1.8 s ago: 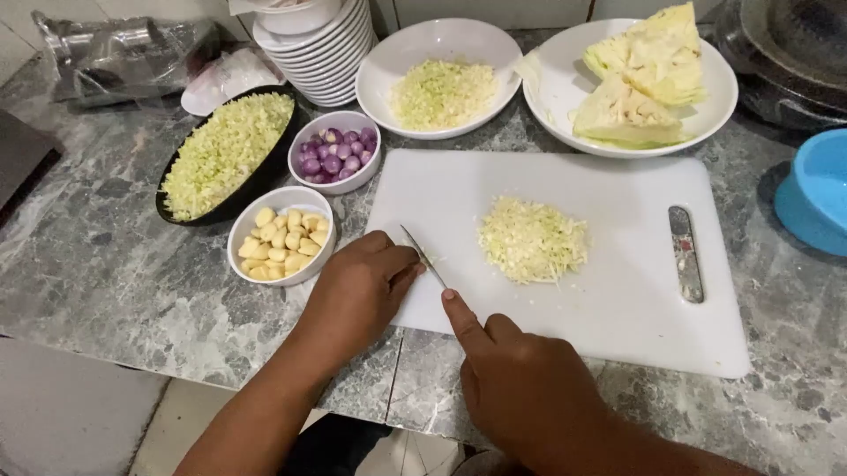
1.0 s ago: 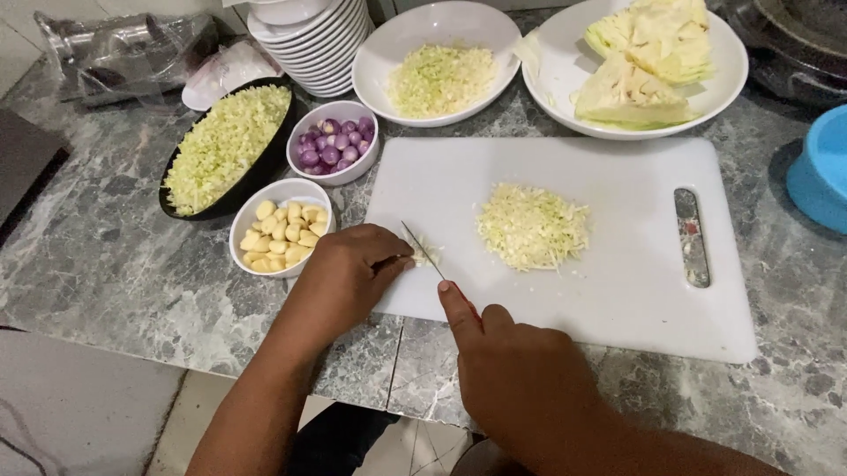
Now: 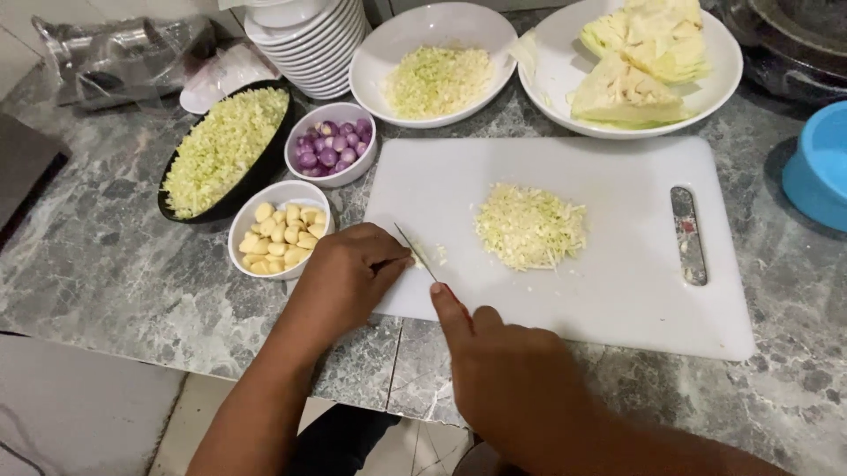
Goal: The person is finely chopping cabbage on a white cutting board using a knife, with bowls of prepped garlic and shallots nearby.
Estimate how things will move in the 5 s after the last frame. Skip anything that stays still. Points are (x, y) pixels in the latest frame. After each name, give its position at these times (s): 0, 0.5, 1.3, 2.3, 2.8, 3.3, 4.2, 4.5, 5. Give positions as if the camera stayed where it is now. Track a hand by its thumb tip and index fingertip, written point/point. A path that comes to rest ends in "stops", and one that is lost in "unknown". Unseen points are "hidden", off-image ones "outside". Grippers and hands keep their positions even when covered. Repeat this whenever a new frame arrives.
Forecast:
left hand: (406, 262)/(410, 260) (406, 265)/(409, 259) (402, 262)/(403, 265) (403, 269)/(408, 263) (400, 267)/(405, 258) (398, 267)/(395, 273) (403, 264)/(402, 262) stops
right hand: (477, 349)/(441, 288) (471, 366)/(447, 295) (481, 342)/(437, 287) (467, 354)/(435, 293) (471, 374)/(445, 298) (460, 359)/(429, 296) (470, 372)/(449, 299) (469, 371)/(443, 300) (473, 351)/(433, 293)

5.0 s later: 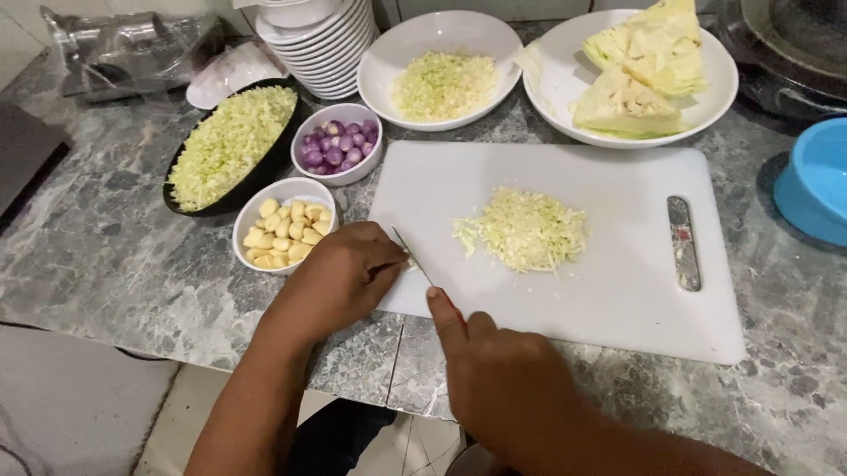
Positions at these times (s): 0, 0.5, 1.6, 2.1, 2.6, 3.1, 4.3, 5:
red-handled knife: (430, 283) (459, 272) (440, 277) (438, 288) (429, 287) (451, 267) (451, 273) (427, 283)
right hand: (473, 350)/(436, 292) (498, 344)/(467, 281) (477, 345)/(447, 285) (470, 369)/(447, 297) (470, 366)/(435, 296) (494, 322)/(457, 276) (501, 333)/(458, 280) (476, 353)/(432, 291)

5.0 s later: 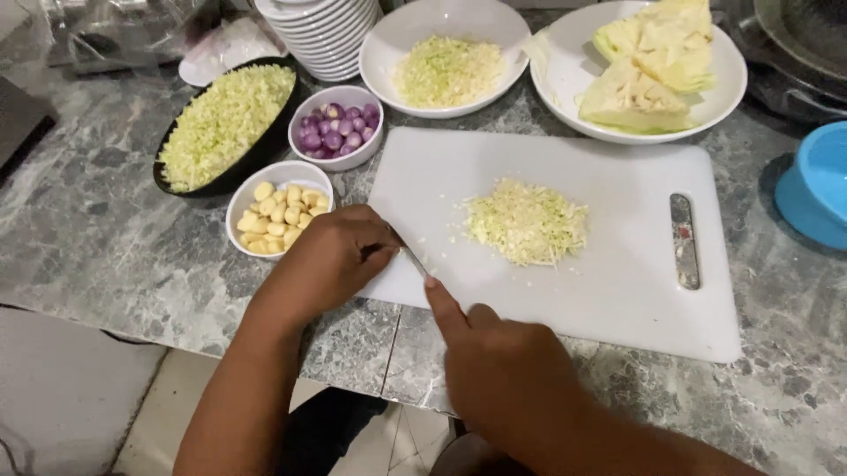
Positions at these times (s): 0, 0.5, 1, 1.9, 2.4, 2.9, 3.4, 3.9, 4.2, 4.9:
red-handled knife: (426, 275) (440, 279) (427, 276) (518, 238) (575, 228) (599, 233) (581, 220) (567, 233) (578, 233) (591, 233)
left hand: (394, 253)/(400, 253) (400, 250)/(403, 247) (394, 249)/(399, 250) (452, 239)/(463, 194) (534, 284)/(565, 194) (500, 247)/(499, 154) (496, 227)/(495, 155) (530, 284)/(557, 207) (518, 264)/(535, 184) (508, 269)/(527, 187)
right hand: (473, 347)/(431, 284) (474, 360)/(448, 284) (472, 348)/(435, 288) (540, 280)/(525, 221) (611, 276)/(592, 213) (647, 279)/(614, 224) (624, 271)/(588, 224) (620, 286)/(581, 243) (635, 286)/(595, 240) (642, 278)/(613, 242)

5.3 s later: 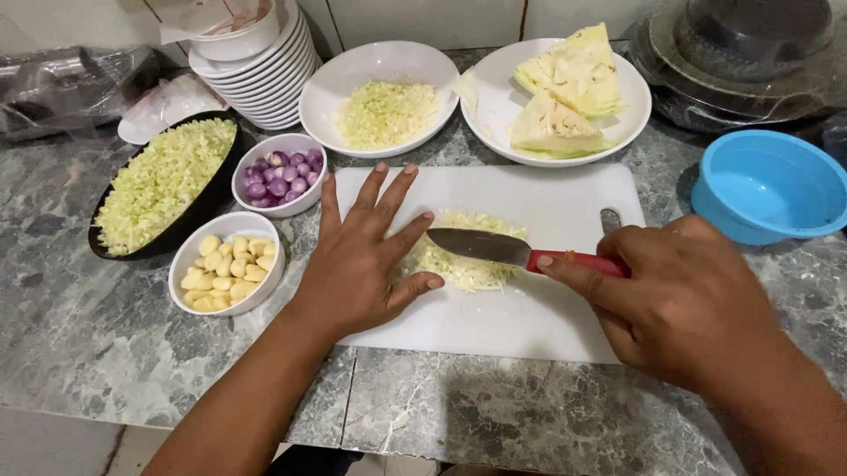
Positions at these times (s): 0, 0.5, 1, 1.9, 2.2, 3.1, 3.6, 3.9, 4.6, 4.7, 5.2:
red-handled knife: (529, 259) (452, 350) (461, 300) (446, 293) (471, 313) (468, 311) (466, 350) (521, 259) (524, 334) (541, 354) (564, 215)
left hand: (442, 284)/(438, 213) (392, 226)/(385, 220) (365, 221)/(388, 221) (362, 239)/(399, 225) (402, 241)/(397, 241) (364, 216)/(366, 208) (377, 228)/(381, 219) (369, 228)/(389, 211) (371, 228)/(385, 214) (376, 230)/(390, 216) (391, 237)/(397, 216)
right hand: (578, 293)/(548, 265) (530, 383)/(457, 345) (513, 366)/(473, 304) (473, 370)/(449, 300) (499, 387)/(480, 312) (528, 375)/(474, 310) (522, 430)/(481, 352) (565, 306)/(537, 252) (574, 385)/(533, 331) (603, 400)/(560, 342) (613, 257)/(590, 206)

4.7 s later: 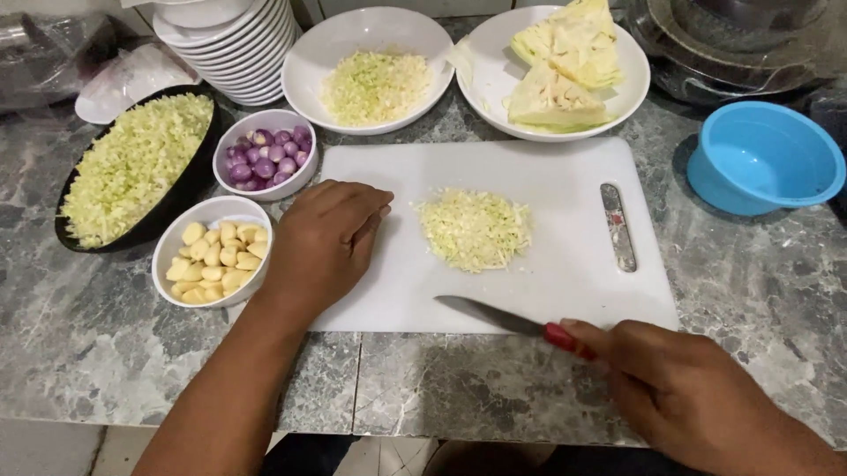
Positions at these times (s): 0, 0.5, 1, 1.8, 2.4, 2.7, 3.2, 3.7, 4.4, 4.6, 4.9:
red-handled knife: (545, 331) (566, 192) (565, 207) (561, 201) stops
left hand: (375, 212)/(390, 197) (393, 219)/(398, 197) (440, 125)/(477, 177) (339, 119)/(462, 158) (341, 121)/(451, 137) (340, 123)/(448, 138) (347, 121)/(444, 136) (425, 164)/(437, 139) (453, 176)/(476, 157) (392, 142)/(493, 142) (363, 127)/(466, 121)
right hand: (607, 372)/(563, 317) (615, 232)/(592, 181) (581, 228)/(579, 197) (508, 168)/(464, 161) (488, 176)/(449, 167) (472, 190)/(451, 190) (462, 197)/(452, 185) (457, 207)/(479, 221) (525, 211)/(493, 172) (437, 286)/(422, 187) (477, 238)/(491, 137)

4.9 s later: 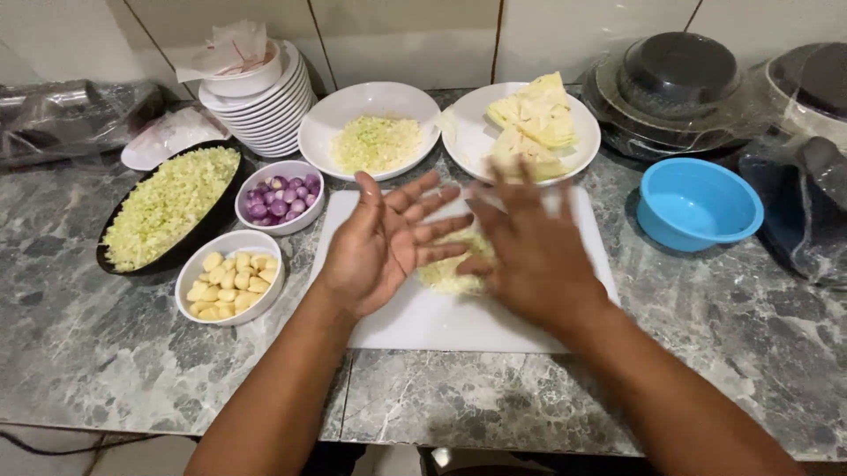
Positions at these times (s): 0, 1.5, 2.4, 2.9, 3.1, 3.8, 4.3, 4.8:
thin pale cabbage leaf: (446, 124) (417, 164) (372, 184) (378, 186) (378, 185) (386, 187) (374, 172) (392, 173)
torn cabbage leaf chunk: hidden hidden (537, 116) (543, 123) (546, 123) (412, 160) (394, 150) (405, 164)
left hand: (361, 174)/(443, 171) (402, 190)/(380, 156) (361, 179)/(359, 178) (369, 186)/(367, 181) (369, 184)/(367, 178) (377, 184)/(378, 179) (397, 181)/(377, 160) (400, 191)/(386, 155)
right hand: (454, 266)/(464, 184) (417, 150)/(413, 151) (543, 102)/(531, 80) (548, 124)/(531, 108) (549, 108)/(540, 108) (420, 145)/(414, 129) (404, 135)/(398, 126) (412, 146)/(410, 140)

